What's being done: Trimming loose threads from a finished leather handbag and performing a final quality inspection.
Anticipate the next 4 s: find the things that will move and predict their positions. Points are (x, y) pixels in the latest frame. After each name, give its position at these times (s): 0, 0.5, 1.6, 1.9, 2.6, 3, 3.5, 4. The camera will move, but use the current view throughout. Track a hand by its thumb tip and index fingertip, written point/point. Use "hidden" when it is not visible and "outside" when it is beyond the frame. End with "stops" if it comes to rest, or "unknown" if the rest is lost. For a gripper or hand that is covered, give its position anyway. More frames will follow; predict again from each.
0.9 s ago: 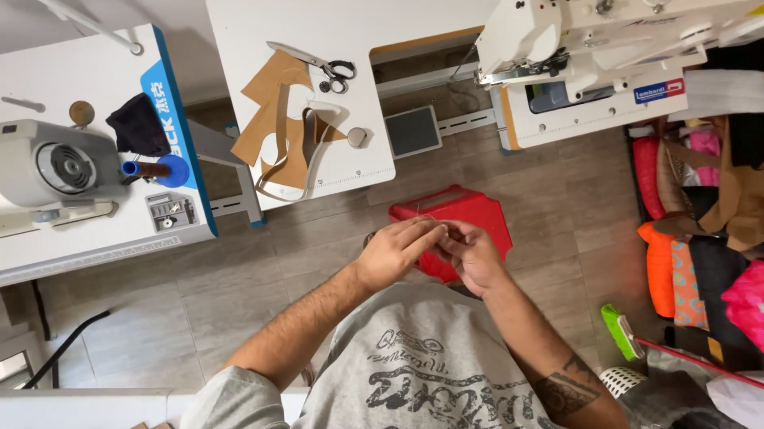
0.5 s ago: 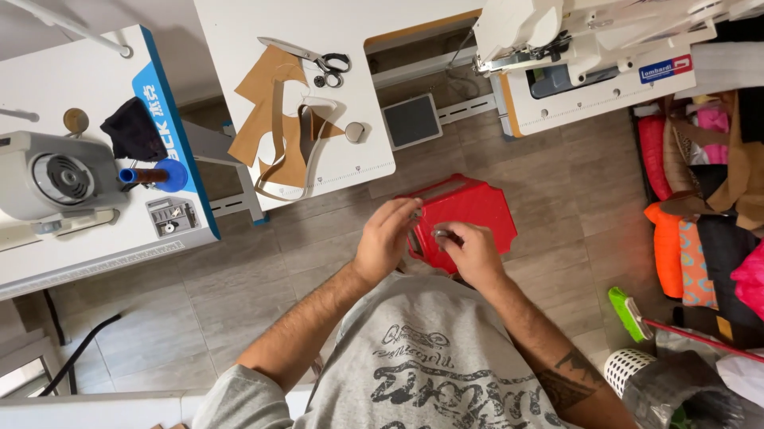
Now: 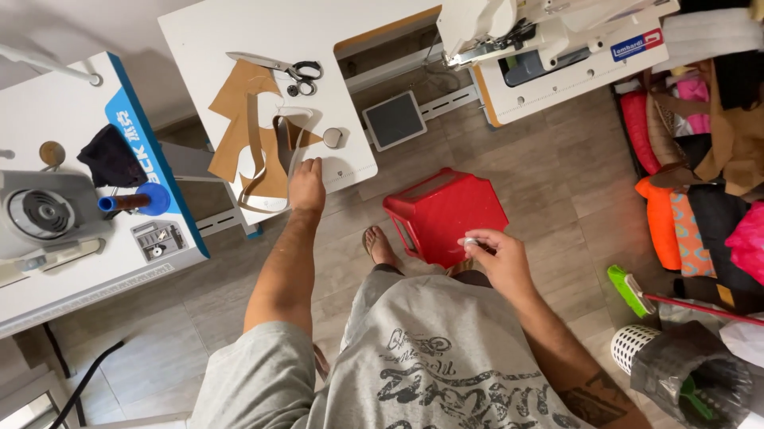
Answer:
bobbin with white thread: (469, 243) (517, 234) outside outside outside outside outside outside
metal bobbin case: (344, 181) (312, 161) (312, 161) hidden hidden hidden hidden hidden
left hand: (314, 170)/(318, 159) (447, 196)/(439, 171) outside outside outside outside outside outside
right hand: (464, 248)/(462, 233) (509, 242)/(510, 223) outside outside outside outside outside outside

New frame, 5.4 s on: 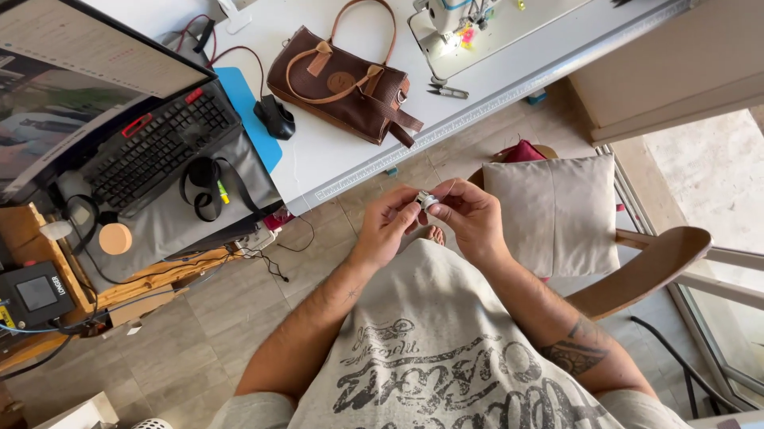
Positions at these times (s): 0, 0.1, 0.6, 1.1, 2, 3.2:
metal bobbin case: (423, 198) (423, 202) (426, 204) (410, 201) (420, 213) (452, 220)
left hand: (418, 202)/(431, 195) (422, 205)/(432, 198) (425, 207)/(434, 202) (411, 206)/(417, 225) (423, 220)/(429, 224) (470, 234)/(450, 243)
right hand: (423, 210)/(428, 197) (425, 213)/(429, 199) (431, 210)/(436, 207) (421, 213)/(421, 200) (429, 199)/(431, 203) (493, 139)/(498, 141)

